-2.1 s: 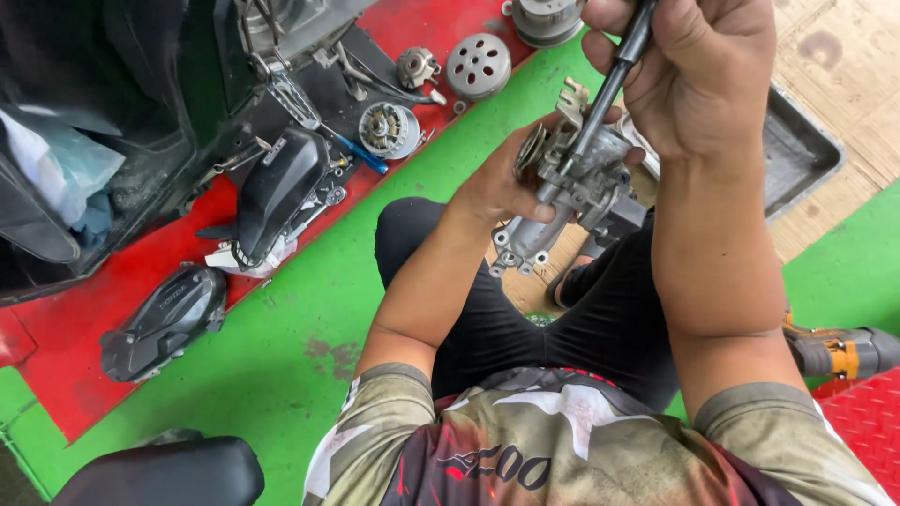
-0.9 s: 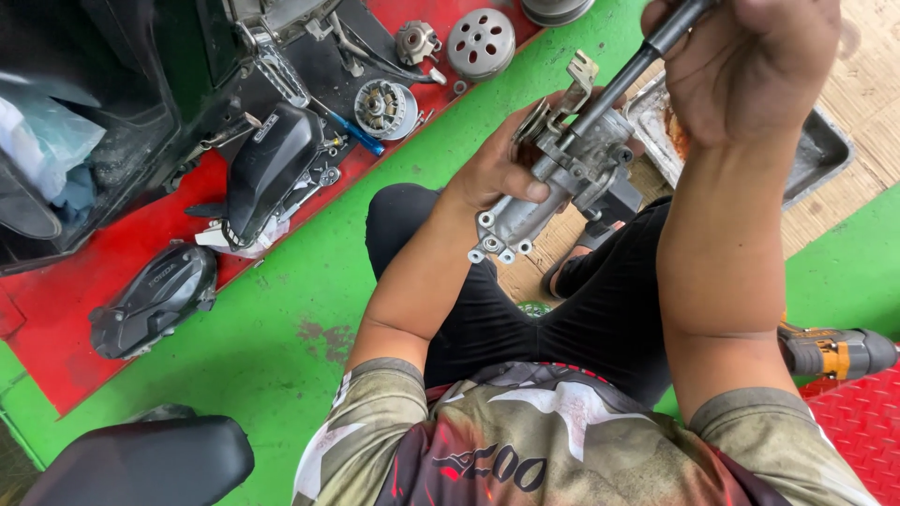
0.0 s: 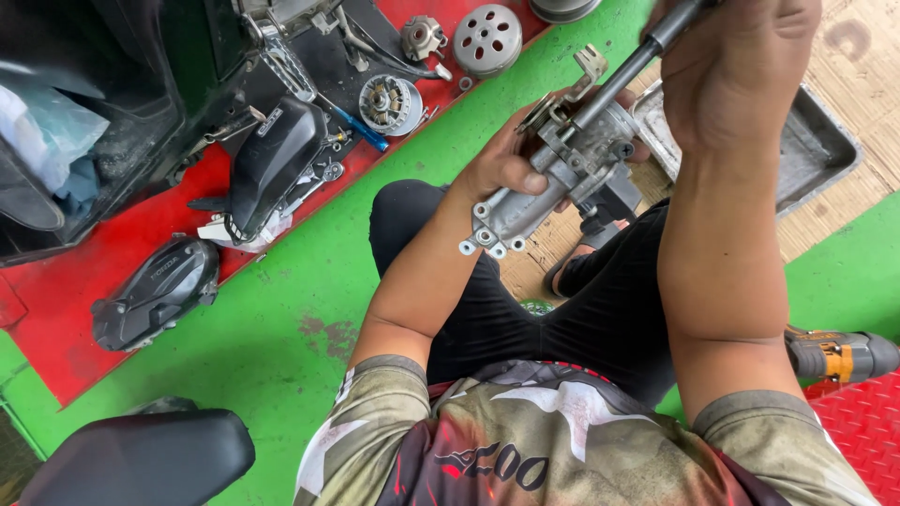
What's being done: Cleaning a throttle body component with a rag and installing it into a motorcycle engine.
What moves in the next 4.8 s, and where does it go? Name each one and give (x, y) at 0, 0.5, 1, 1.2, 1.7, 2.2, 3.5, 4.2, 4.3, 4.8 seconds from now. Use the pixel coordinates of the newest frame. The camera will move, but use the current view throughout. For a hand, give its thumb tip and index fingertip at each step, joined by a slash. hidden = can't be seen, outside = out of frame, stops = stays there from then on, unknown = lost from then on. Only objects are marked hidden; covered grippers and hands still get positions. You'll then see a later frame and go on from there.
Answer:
metal throttle body: (570, 163) (552, 159) (559, 159) (552, 155) (549, 158) (548, 160) (549, 167) stops
long socket with adapter: (644, 59) (637, 49) (643, 53) (632, 45) (635, 52) (634, 51) (633, 58) (635, 61) (638, 64) (636, 69)
left hand: (546, 184)/(615, 95) (528, 178)/(620, 97) (534, 178)/(624, 100) (526, 174)/(618, 91) (522, 174)/(592, 91) (523, 176)/(595, 92) (520, 184)/(607, 101) (525, 184)/(596, 105) (521, 180)/(607, 105) (522, 185)/(608, 110)

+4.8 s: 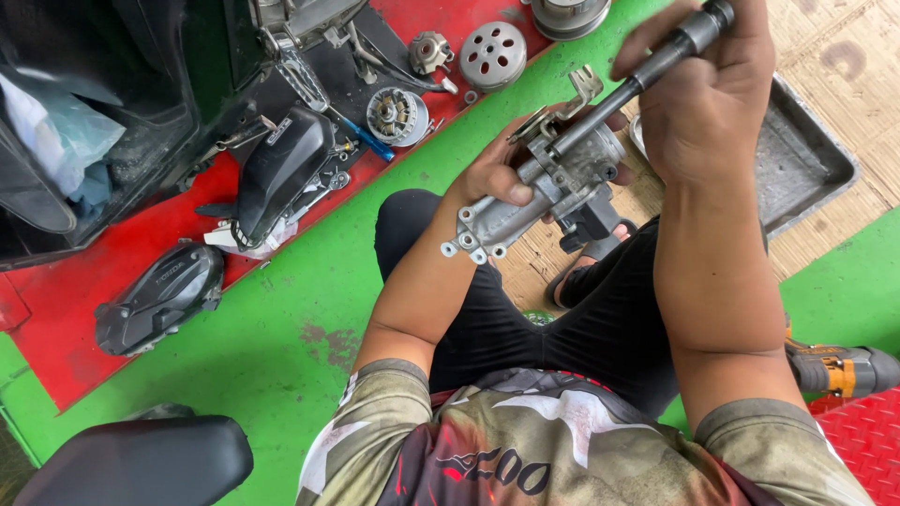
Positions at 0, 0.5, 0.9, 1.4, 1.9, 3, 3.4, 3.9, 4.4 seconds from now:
metal throttle body: (554, 179) (550, 186) (545, 191) (546, 199) (548, 204) (542, 205) (540, 197) (518, 140) (533, 80)
long socket with adapter: (638, 83) (638, 95) (635, 109) (643, 127) (649, 143) (640, 142) (640, 139) outside (675, 65)
left hand: (528, 193)/(612, 122) (522, 201)/(600, 127) (516, 202)/(604, 136) (521, 216)/(599, 137) (522, 216)/(582, 139) (517, 213)/(581, 142) (518, 206)/(588, 140) (501, 142)/(553, 82) (501, 47)/(548, 55)
right hand: (661, 70)/outside (675, 94)/outside (667, 117)/(662, 22) (660, 120)/(684, 26) (667, 116)/(657, 63) (659, 143)/(668, 77) (656, 137)/(655, 108) (707, 69)/outside (608, 61)/(632, 65)

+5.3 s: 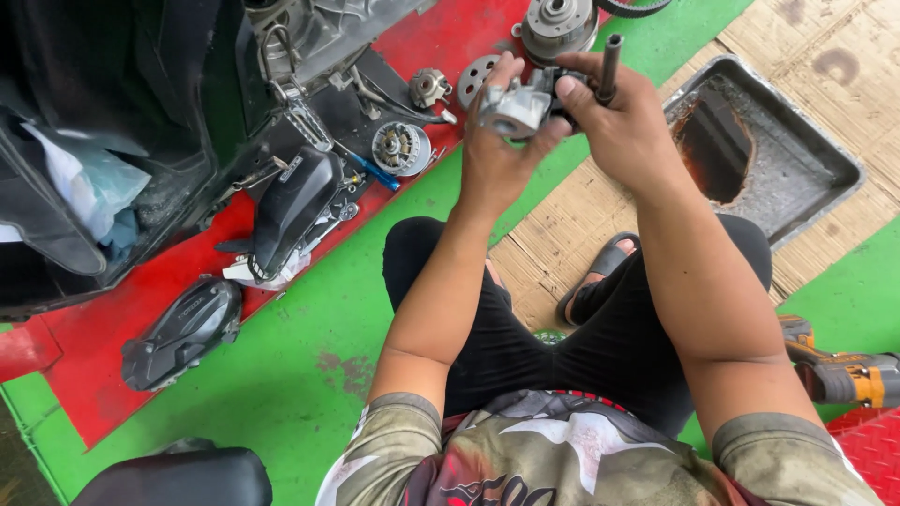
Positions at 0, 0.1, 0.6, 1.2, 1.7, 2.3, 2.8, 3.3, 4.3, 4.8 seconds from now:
metal throttle body: (527, 105) (507, 105) (457, 99) (459, 100) (461, 98) (460, 99) (455, 103) (458, 105) (399, 123) (416, 144)
long socket with adapter: (609, 70) (596, 75) (512, 124) (502, 129) (500, 130) (494, 135) (485, 143) (487, 141) (517, 151) (493, 153)
left hand: (561, 123)/(509, 59) (530, 104)/(511, 79) (422, 82)/(442, 79) (421, 84)/(451, 80) (427, 84)/(457, 82) (431, 83)/(454, 81) (435, 86)/(447, 84) (440, 90)/(453, 84) (377, 108)/(414, 74) (386, 126)/(420, 91)
right hand: (562, 82)/(555, 69) (552, 91)/(545, 72) (527, 145)/(515, 114) (521, 140)/(507, 116) (508, 142)/(506, 116) (502, 147)/(511, 130) (501, 149)/(498, 159) (500, 153)/(523, 158) (529, 177)/(524, 136) (505, 167)/(504, 142)

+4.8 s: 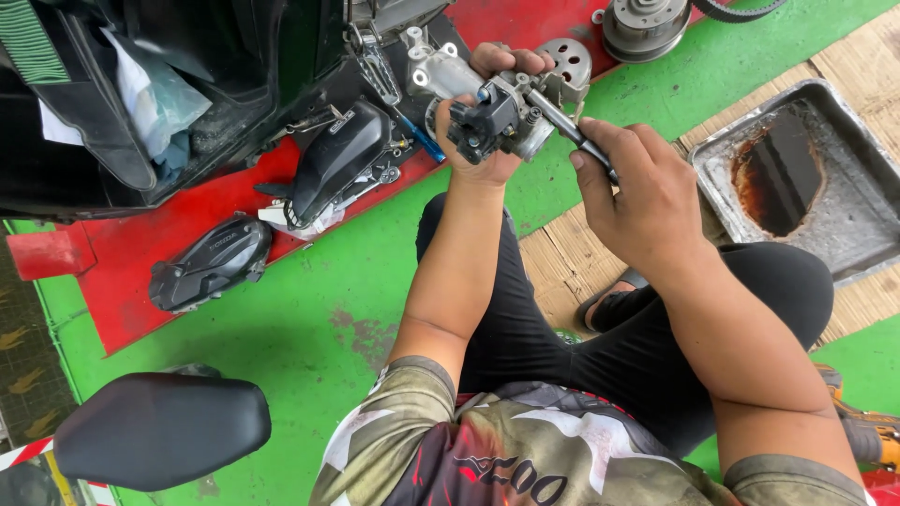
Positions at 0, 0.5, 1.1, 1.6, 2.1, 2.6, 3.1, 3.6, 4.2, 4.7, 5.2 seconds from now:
metal throttle body: (492, 110) (507, 114) (513, 114) (507, 122) (522, 82) (528, 85) (532, 85) (541, 85) (500, 92) (521, 111) (558, 122)
long socket with adapter: (572, 132) (580, 125) (571, 127) (557, 134) (575, 135) (557, 140) (550, 136) (552, 133) (597, 129) (584, 127) (607, 155)
left hand: (466, 85)/(510, 54) (491, 107)/(523, 74) (506, 111)/(532, 80) (497, 122)/(525, 92) (497, 61)/(508, 61) (508, 62)/(515, 63) (520, 66)/(522, 56) (535, 69)/(539, 62) (457, 81)/(505, 61) (492, 100)/(538, 74) (542, 100)/(565, 82)
right hand: (581, 149)/(587, 122) (584, 139)/(597, 122) (582, 140)/(587, 143) (574, 138)/(569, 173) (588, 155)/(584, 159) (566, 156)/(572, 138) (566, 154)/(574, 149) (563, 143)/(592, 175) (619, 151)/(620, 161) (596, 146)/(600, 142) (614, 125)/(618, 170)

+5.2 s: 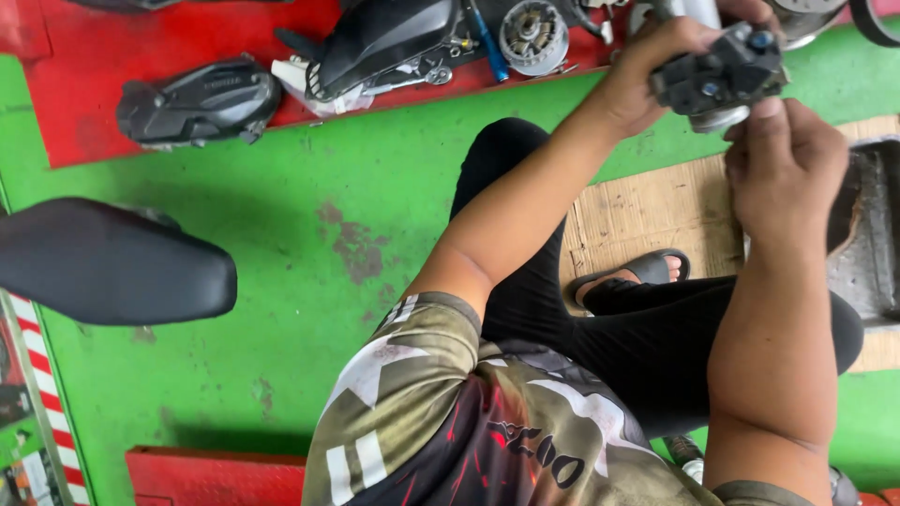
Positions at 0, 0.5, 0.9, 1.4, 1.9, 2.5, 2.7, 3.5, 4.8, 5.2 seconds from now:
metal throttle body: (717, 67) (712, 87) (554, 89) (567, 196) (481, 267) (624, 253) (684, 288) (565, 265) (475, 201) (71, 124)
long socket with adapter: (738, 127) (736, 164) (811, 171) (660, 206) (521, 230) (652, 216) (721, 256) (587, 233) hidden hidden
white rag: hidden hidden hidden outside outside (774, 292) outside (534, 324) hidden outside
left hand: (714, 32)/(756, 18) (715, 61)/(758, 38) (635, 114)/(652, 114) (573, 178)/(598, 184) (467, 250)/(480, 240) (600, 233)/(651, 230) (657, 253)/(716, 270) (538, 241)/(591, 237) (447, 151)/(487, 163) (26, 57)/(106, 74)
right hand: (768, 95)/(736, 149) (753, 128)/(755, 175) (799, 203)/(792, 147) (682, 279)/(783, 197) (851, 203)/(869, 196) (734, 263)/(757, 260) (846, 237)/(856, 228) (660, 236)/(667, 223) (564, 244)/(535, 233) (559, 116)/(545, 105)

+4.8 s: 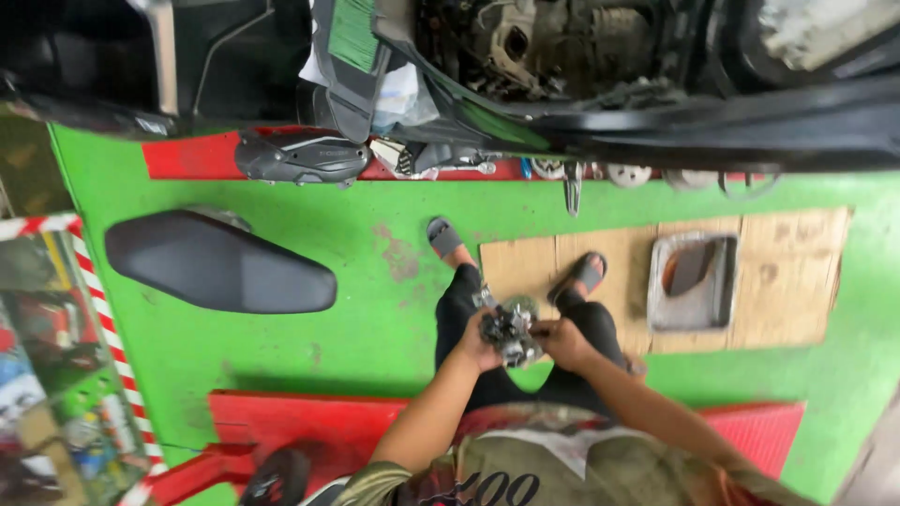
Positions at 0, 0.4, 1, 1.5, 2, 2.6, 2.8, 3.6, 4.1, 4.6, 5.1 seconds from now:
metal throttle body: (506, 329) (387, 321) (333, 344) (397, 460) (413, 488) hidden hidden outside outside hidden outside
long socket with adapter: hidden hidden hidden hidden hidden hidden hidden hidden (592, 501) outside (651, 444)
white rag: hidden (422, 316) (388, 342) (459, 375) (550, 314) hidden hidden hidden hidden hidden hidden
left hand: (497, 307)/(511, 310) (371, 297)/(393, 300) (304, 334)/(343, 315) (351, 453)/(395, 411) (328, 472)/(395, 393) unknown
right hand: (535, 337)/(523, 328) (543, 318)/(538, 306) unknown

